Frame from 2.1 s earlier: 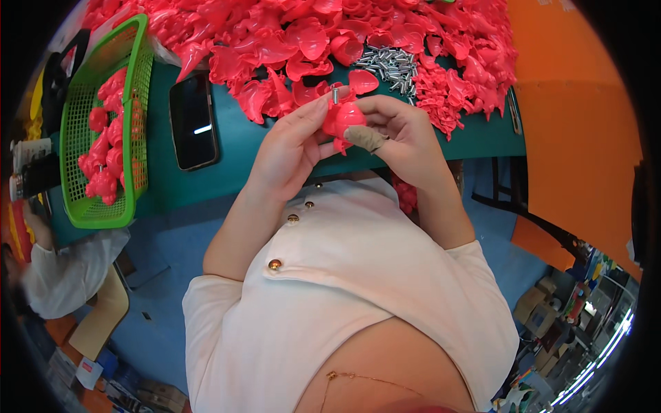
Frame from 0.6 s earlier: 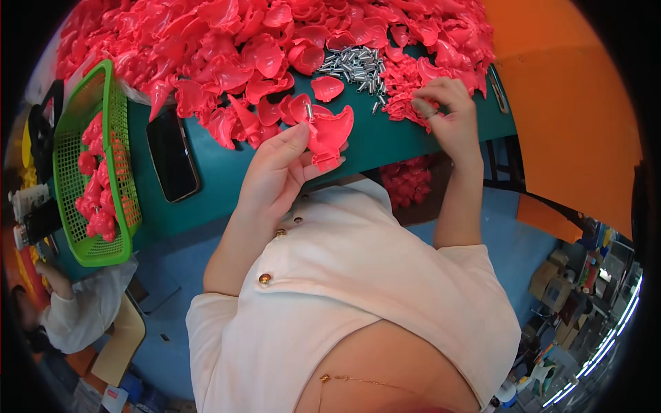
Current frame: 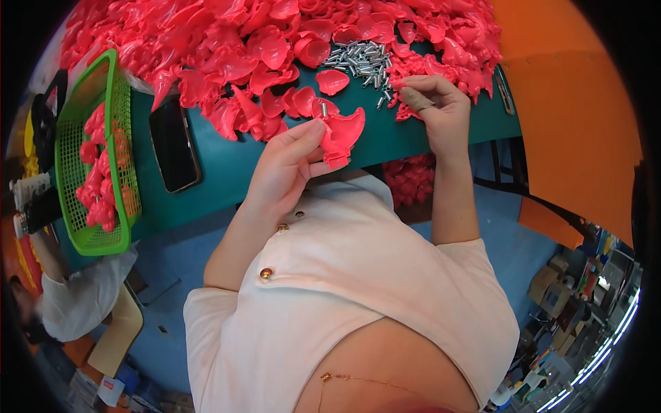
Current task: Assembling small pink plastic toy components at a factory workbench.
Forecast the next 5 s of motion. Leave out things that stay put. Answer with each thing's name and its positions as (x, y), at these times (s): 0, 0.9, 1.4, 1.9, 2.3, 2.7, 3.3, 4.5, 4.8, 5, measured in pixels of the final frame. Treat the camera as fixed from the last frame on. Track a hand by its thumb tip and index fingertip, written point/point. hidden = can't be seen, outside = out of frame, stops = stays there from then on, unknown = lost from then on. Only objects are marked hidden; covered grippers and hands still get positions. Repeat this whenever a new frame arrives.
pink plastic toy body half: (343, 134) (332, 137) (332, 140) (341, 156) (345, 164) (344, 141) (324, 138) (315, 113) (325, 111) (328, 113)
pink plastic toy body half: hidden hidden hidden hidden hidden hidden hidden (391, 108) (372, 105) (368, 107)
small metal spring: (323, 109) (313, 111) (316, 110) (331, 122) (339, 132) (328, 115) (307, 104) (288, 89) (300, 86) (302, 85)
tiny pink plastic piece: (399, 85) (366, 85) (330, 109) hidden hidden hidden hidden hidden hidden hidden
left hand: (315, 122)/(335, 121) (303, 123)/(325, 121) (311, 125)/(326, 121) (324, 137)/(336, 132) (338, 150)/(346, 138) (312, 125)/(337, 125) (286, 119)/(320, 115) (282, 106)/(305, 99) (296, 103)/(318, 96) (299, 101)/(321, 94)
right hand: (406, 89)/(405, 82) (378, 97)/(367, 81) (342, 118)/(337, 106) (352, 135)/(343, 123) (351, 144)/(349, 135) (439, 94)/(444, 75) (351, 152)/(357, 97) (380, 144)/(386, 74) (373, 158)/(368, 75) (372, 160)/(367, 75)

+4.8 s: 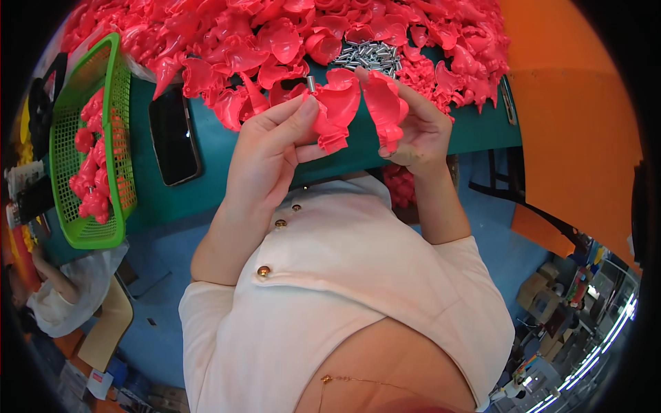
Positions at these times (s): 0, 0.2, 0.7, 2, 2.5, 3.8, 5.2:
pink plastic toy body half: (336, 112) (339, 113) (342, 117) (352, 140) (344, 149) (359, 134) hidden
pink plastic toy body half: (384, 108) (381, 110) (379, 116) (376, 138) (364, 146) (360, 119) hidden
small metal spring: (311, 84) (314, 83) (321, 81) (361, 109) (352, 120) hidden hidden
left hand: (306, 101)/(328, 95) (311, 100)/(331, 93) (326, 102)/(337, 92) (361, 160)/(351, 103) (364, 172)/(349, 115) (331, 156)/(324, 133) (273, 105)/(253, 98)
right hand: (382, 162)/(382, 78) (381, 164)/(382, 78) (375, 164)/(375, 79) (367, 174)/(380, 113) (355, 181)/(367, 128) (399, 119)/(362, 101) (510, 361)/(505, 363)

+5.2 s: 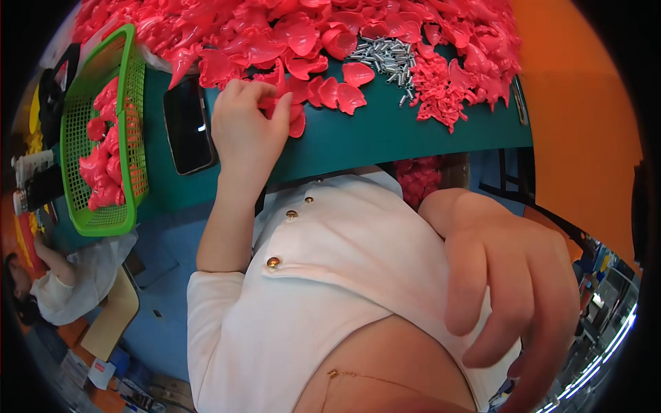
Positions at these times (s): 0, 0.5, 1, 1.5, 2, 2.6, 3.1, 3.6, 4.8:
pink plastic toy body half: (266, 105) (275, 112) (353, 135) (353, 160) (359, 164) (336, 148) (317, 108) (338, 114) (346, 117)
small metal spring: hidden hidden (400, 85) (354, 132) (356, 136) (326, 117) (290, 95) (319, 91) (336, 86)
pink oval plastic cap: (350, 98) (350, 98) (350, 98) (350, 98) (350, 98) (350, 98) (370, 93) (334, 115) (341, 116)
left hand: (290, 97)/(270, 90) (289, 125)/(283, 101) (349, 129)/(344, 114) (352, 141)/(367, 139) (354, 141)/(369, 144) (319, 133)/(341, 129) (280, 101)/(303, 84) (307, 98)/(329, 85) (313, 94)/(341, 93)
right hand: (520, 349)/(515, 353) (439, 132)/(443, 121) (403, 91)/(403, 84) (366, 132)/(360, 124) (368, 142)/(363, 135) (368, 116)/(367, 101) (381, 99)/(376, 92) (350, 124)/(349, 119) (359, 128)/(360, 121)

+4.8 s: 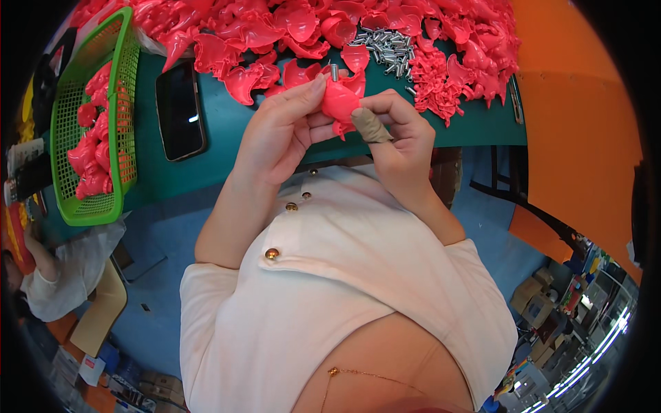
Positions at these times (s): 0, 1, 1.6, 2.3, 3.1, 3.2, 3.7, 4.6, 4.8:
pink plastic toy body half: (344, 103) (357, 94) (355, 114) (357, 132) (356, 141) (362, 137) (356, 122) (371, 119) (357, 112)
small metal spring: (335, 72) (344, 69) (340, 84) (349, 101) (352, 109) (354, 106) (343, 94) (357, 81) (346, 75)
tiny pink plastic piece: hidden hidden (428, 108) (361, 109) hidden hidden hidden hidden hidden
pink plastic toy body half: hidden hidden hidden hidden hidden hidden (478, 77) (407, 99) (394, 106)
left hand: (312, 78)/(339, 80) (328, 74)/(354, 75) (331, 101)/(350, 100) (341, 115)/(357, 117) (351, 129)/(360, 123) (347, 123)/(359, 120) (331, 110)/(352, 111) (338, 106)/(364, 98) (313, 96)/(361, 95)
right hand: (357, 115)/(358, 109) (362, 111)/(364, 110) (431, 112)/(435, 103) (370, 110)/(373, 105) (365, 123)/(361, 113) (384, 110)/(380, 100) (463, 72)/(476, 75) (418, 78)/(424, 66) (420, 113)/(412, 59)

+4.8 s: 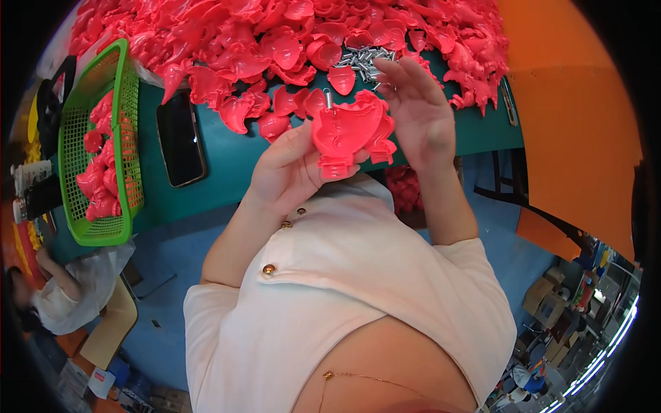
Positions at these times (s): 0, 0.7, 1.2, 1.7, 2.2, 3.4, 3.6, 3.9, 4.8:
pink plastic toy body half: (342, 135) (338, 122) (338, 123) (338, 124) (334, 130) (351, 136) (350, 141) (350, 144) (348, 125)
small metal spring: (328, 100) (316, 94) (318, 93) (320, 93) (328, 96) (352, 121) (358, 139) (351, 144) (324, 118)
pink plastic toy body half: (377, 126) (388, 112) (380, 120) (378, 123) (353, 138) (359, 124) (357, 132) (357, 138) (350, 109)
left hand: (298, 124)/(345, 118) (316, 118)/(334, 104) unknown
right hand: (400, 131)/(390, 77) (383, 162)/(398, 80) (378, 168)/(387, 90) (378, 170)/(384, 92) (355, 163)/(347, 110) (370, 158)/(369, 118) (349, 155)/(352, 114) (342, 159)/(347, 128) (380, 124)/(362, 98)

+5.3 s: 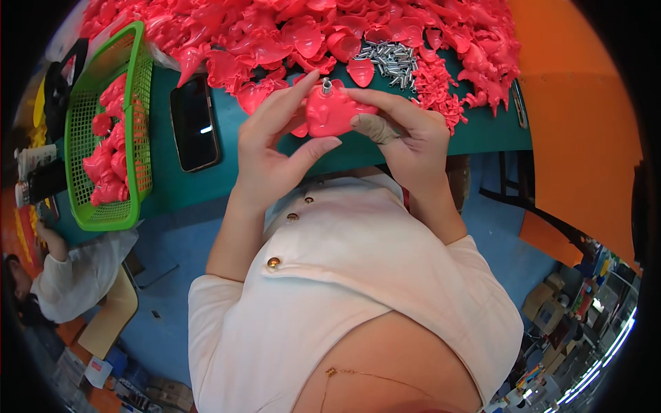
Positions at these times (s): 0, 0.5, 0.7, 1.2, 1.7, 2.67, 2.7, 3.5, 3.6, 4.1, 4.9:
pink plastic toy body half: (333, 118) (322, 121) (318, 122) (101, 174) (113, 186) stops
small metal spring: (326, 87) (285, 108) (281, 110) hidden hidden hidden hidden hidden hidden hidden hidden
pink plastic toy body half: (337, 101) (325, 104) (322, 105) hidden hidden hidden hidden hidden hidden hidden hidden
pink plastic toy body half: hidden hidden hidden hidden (245, 83) (358, 145) (359, 145) (355, 151) (349, 150) (336, 120) (348, 119)
small metal spring: hidden hidden hidden hidden hidden (395, 74) (395, 74) (350, 127) (343, 128) (326, 89) (343, 93)
pink oval plastic cap: (360, 72) (360, 72) (360, 72) (360, 72) (360, 72) (360, 72) (360, 72) (360, 72) (360, 72) (382, 56) (347, 119)
left hand: (329, 144)/(302, 67) (325, 144)/(298, 96) (323, 145)/(293, 96) (107, 161)/(81, 168) (245, 108)/(242, 99) (347, 121)/(367, 123) (349, 122)/(366, 123) (347, 132)/(356, 129) (340, 133)/(349, 130) (302, 106)/(326, 94) (324, 109)/(340, 97)
right hand: (355, 129)/(357, 84) (338, 147)/(346, 95) (333, 147)/(340, 97) (344, 112)/(344, 97) (354, 107)/(357, 94) (398, 81)/(400, 76) (395, 83)/(397, 78) (349, 120)/(348, 111) (352, 115)/(350, 108) (378, 75)/(373, 61) (351, 134)/(356, 110)

